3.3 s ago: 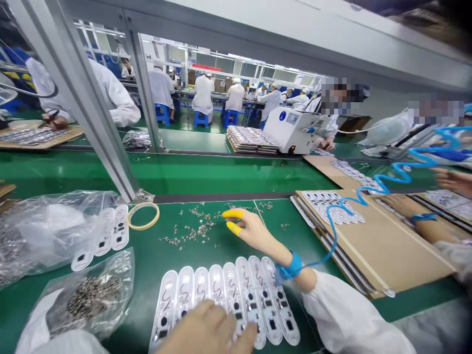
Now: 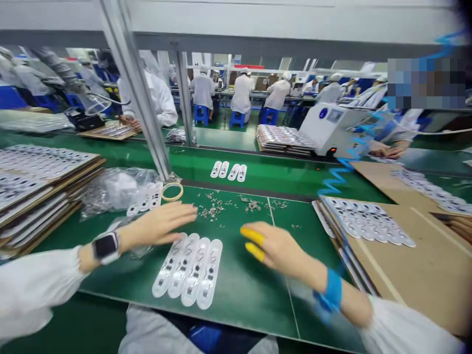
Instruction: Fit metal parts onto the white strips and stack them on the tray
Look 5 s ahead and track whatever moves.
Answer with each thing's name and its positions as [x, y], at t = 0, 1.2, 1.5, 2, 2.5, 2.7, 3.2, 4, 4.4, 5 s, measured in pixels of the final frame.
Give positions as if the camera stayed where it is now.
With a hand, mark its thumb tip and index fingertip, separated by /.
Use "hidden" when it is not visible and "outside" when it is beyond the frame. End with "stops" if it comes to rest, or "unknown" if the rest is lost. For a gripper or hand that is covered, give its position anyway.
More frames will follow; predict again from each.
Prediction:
pair of white oval strips: [176, 265] [192, 209] [231, 162] [222, 164] stops
pair of white oval strips: [202, 272] [240, 225] [253, 178] [241, 166] stops
bunch of white wired strips: [375, 229] [375, 229] [375, 229] [375, 229] [375, 229] [375, 229] [383, 225] [415, 298] [429, 332] [445, 345]
left hand: [182, 236]/[197, 218] [176, 227]/[195, 225] [232, 176]/[237, 172] [213, 191]/[220, 178] [228, 257]/[244, 244] [272, 266]/[286, 254] [371, 221]/[378, 211] [427, 290]/[424, 268] [452, 321]/[435, 292] [450, 330]/[436, 296]
right hand: [247, 244]/[241, 232] [254, 258]/[241, 239] [259, 186]/[248, 186] [242, 176]/[236, 170] [297, 239]/[291, 226] [366, 233]/[365, 214] [388, 283]/[388, 267] outside/[454, 341] outside/[459, 336] outside/[469, 353]

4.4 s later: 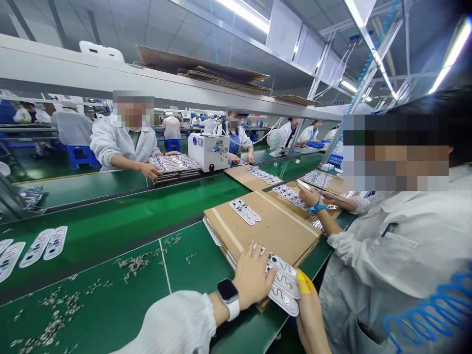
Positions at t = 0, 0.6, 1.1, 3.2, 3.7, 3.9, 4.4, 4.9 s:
bunch of white wired strips: [279, 281] [281, 289] outside hidden hidden hidden hidden outside
bunch of white wired strips: [244, 210] [244, 210] [244, 210] [244, 210] [240, 234] [242, 237] [284, 279] [265, 287]
left hand: [276, 268]/[269, 250] [275, 279]/[267, 255] outside unknown
right hand: [297, 271]/[290, 267] [300, 277]/[292, 279] [139, 338]/[151, 333] [225, 233]/[226, 218] [274, 254]/[274, 241] [292, 271]/[292, 272] [296, 268]/[293, 266] [264, 277]/[265, 271]

